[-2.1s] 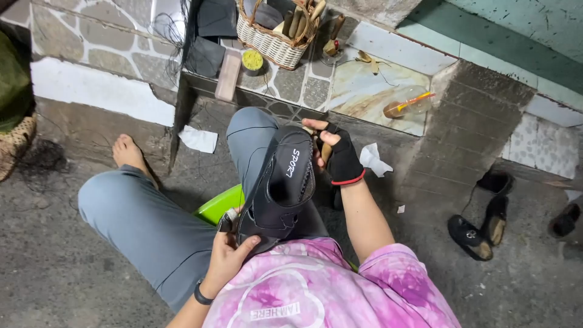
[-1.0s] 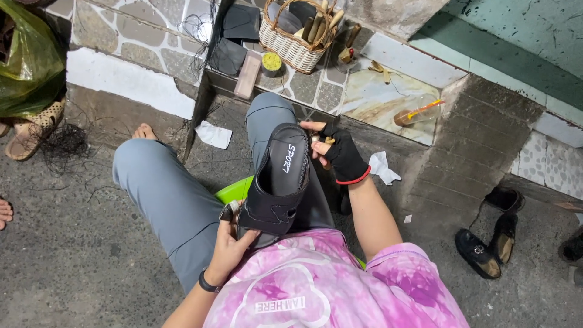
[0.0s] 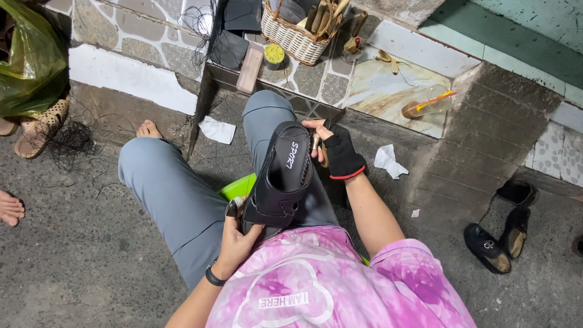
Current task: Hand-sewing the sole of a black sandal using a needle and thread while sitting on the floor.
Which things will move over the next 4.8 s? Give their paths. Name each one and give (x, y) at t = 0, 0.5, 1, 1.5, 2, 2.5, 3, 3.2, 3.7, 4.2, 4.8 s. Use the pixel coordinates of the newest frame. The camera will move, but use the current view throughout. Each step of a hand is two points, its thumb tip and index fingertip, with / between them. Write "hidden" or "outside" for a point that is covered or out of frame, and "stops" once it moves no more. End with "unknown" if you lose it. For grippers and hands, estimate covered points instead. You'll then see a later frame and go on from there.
black SPORT sandal: (281, 176) (278, 177) (268, 175) (261, 178) (250, 199) (255, 211) (254, 210) (250, 217) (255, 222) stops
wooden-handled sewing awl: (317, 143) (317, 144) (321, 151) (288, 160) (294, 156) (273, 95) (259, 56) (255, 44) (246, 100) (295, 138) (302, 166)
dark gray sandpaper square: (229, 50) (229, 50) (229, 50) (229, 50) (229, 50) (229, 50) (230, 65) (244, 54) (191, 112) (234, 148) (237, 141)
left hand: (262, 224)/(248, 197) (258, 223)/(244, 197) (223, 206)/(206, 180) (276, 211)/(246, 166) (242, 233)/(226, 214) (252, 196)/(245, 172) (237, 188)/(235, 178) (231, 194)/(228, 185) (213, 202)/(188, 177) (248, 154)/(244, 135) (256, 168)/(250, 137)
right hand: (321, 129)/(307, 124) (319, 133)/(307, 126) (297, 156)/(298, 128) (268, 162)/(269, 144) (273, 174)/(272, 139) (272, 81)/(267, 75) (250, 67)/(248, 50) (262, 54)/(261, 41) (233, 117)/(239, 105) (279, 146)/(284, 123) (291, 173)/(278, 162)

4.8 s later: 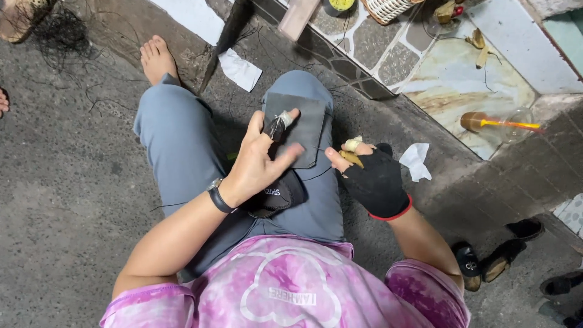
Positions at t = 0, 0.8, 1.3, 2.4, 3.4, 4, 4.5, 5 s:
wooden-handled sewing awl: (351, 159) (341, 162) (336, 162) (333, 158) (327, 154) (331, 158) (332, 151) (332, 158)
dark gray sandpaper square: (298, 128) (299, 126) (293, 127) (287, 128) stops
left hand: (296, 144)/(300, 107) (311, 165)/(298, 105) (308, 162)/(295, 104) (303, 160)/(288, 105) stops
right hand: (334, 161)/(324, 146) (332, 165)/(320, 152) (331, 164)/(313, 152) (327, 160)/(310, 148) (319, 155)/(306, 143) (325, 156)/(309, 148) (326, 150)/(310, 138) (323, 160)/(312, 146)

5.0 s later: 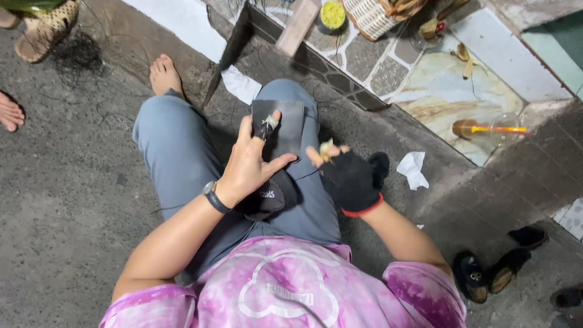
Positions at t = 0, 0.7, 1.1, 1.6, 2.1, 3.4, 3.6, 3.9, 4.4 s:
wooden-handled sewing awl: (325, 157) (325, 157) (326, 161) (320, 167) (316, 163) (313, 160) (312, 158) (311, 157) (308, 155)
right hand: (317, 159)/(305, 146) (321, 156)/(303, 150) (322, 161)/(305, 153) (324, 169)/(316, 159) (317, 169)/(310, 159) (306, 161)/(313, 152) (308, 158)/(306, 150) stops

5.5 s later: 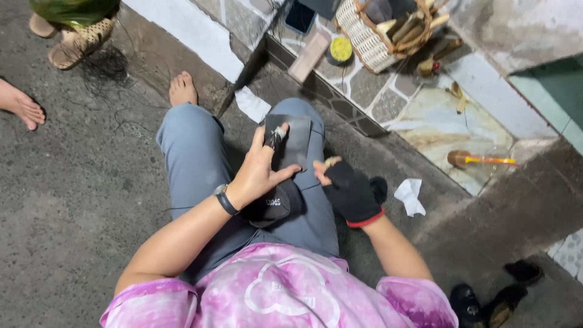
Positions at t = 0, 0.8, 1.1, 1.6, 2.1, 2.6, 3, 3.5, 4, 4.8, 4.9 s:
wooden-handled sewing awl: (322, 170) (321, 165) (321, 161) (322, 166) (331, 166) (334, 173) (331, 167) (360, 178) (368, 129) stops
dark gray sandpaper square: (289, 142) (287, 141) (287, 138) (287, 139) (287, 140) (289, 139) (287, 140) (327, 166) (372, 84) stops
long black thread: (310, 187) (310, 187) (310, 187) (310, 187) (310, 187) (310, 187) (310, 187) (310, 187) (310, 187) (312, 126) (314, 129)
left hand: (300, 168)/(288, 121) (299, 167)/(286, 120) (299, 166)/(286, 119) (299, 166)/(286, 119) (300, 168)/(287, 119) (300, 165)/(288, 118) (300, 169)/(286, 121) (327, 197)/(334, 155) (283, 142)/(284, 118) (291, 141)/(293, 113) (293, 141)/(294, 114)
right hand: (316, 174)/(320, 170) (317, 169)/(317, 162) (313, 166)/(316, 159) (312, 168)/(320, 166) (324, 172)/(316, 157) (322, 175)/(311, 161) (319, 168)/(310, 156) (338, 175)/(347, 174) (373, 109)/(372, 116) (364, 44)/(364, 41) (366, 45)/(367, 41)

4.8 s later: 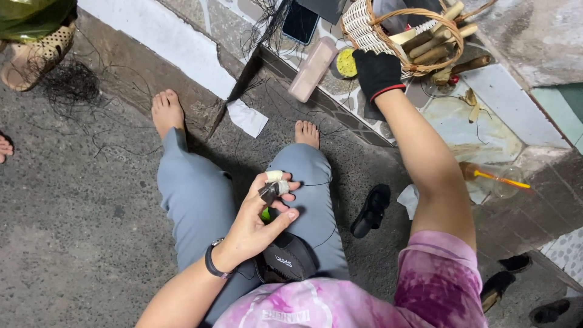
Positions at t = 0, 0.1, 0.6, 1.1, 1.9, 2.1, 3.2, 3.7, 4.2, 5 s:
black SPORT sandal: (286, 260) (286, 260) (286, 260) (304, 244) (297, 241) (299, 235) (300, 228) (298, 225) (297, 228) (288, 262)
wooden-handled sewing awl: (369, 169) (369, 173) (373, 199) (342, 298) (326, 288) (326, 276) (322, 263) (320, 264) (322, 262) (341, 275)
long black thread: (314, 184) (316, 186) (323, 241) (299, 147) stops
left hand: (295, 214)/(295, 182) (297, 215)/(297, 183) (290, 214)/(286, 191) (313, 279)/(300, 257) (312, 273)/(284, 259) (317, 268)/(289, 253) (320, 255)/(301, 244) (321, 252)/(304, 240) (320, 254)/(302, 241) (296, 270)/(279, 244)
right hand: (361, 59)/(362, 55) (365, 60)/(365, 54) (375, 179)/(366, 168) (345, 264)/(336, 247) (342, 256)/(319, 243) (347, 252)/(328, 240) (348, 243)/(330, 235) (344, 242)/(329, 232) (349, 242)/(330, 235) (367, 218)/(359, 203)

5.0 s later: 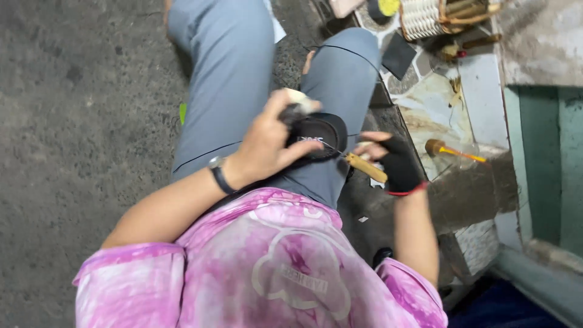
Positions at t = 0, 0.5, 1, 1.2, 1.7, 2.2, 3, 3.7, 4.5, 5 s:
black SPORT sandal: (316, 138) (315, 133) (315, 133) (315, 133) (315, 133) (302, 124) (305, 118) (318, 135) (321, 138) (322, 145)
wooden-handled sewing awl: (364, 167) (364, 167) (364, 167) (347, 157) (336, 158) (350, 158) (345, 162) (330, 173) (344, 176) (342, 185)
long black thread: (349, 51) (210, 131) (225, 132) (241, 49) (217, 139) (218, 124) (219, 130) (240, 119) (218, 127) (217, 125)
left hand: (326, 145)/(313, 117) (314, 152)/(310, 142) unknown
right hand: (373, 147)/(365, 136) (318, 220)/(319, 219) (403, 201)/(406, 188) (330, 160)/(337, 142) (328, 157)/(329, 143) (343, 167)/(331, 144) (345, 165)/(337, 163) (311, 174)/(310, 169) (315, 164)/(330, 158) (326, 180)/(324, 180)

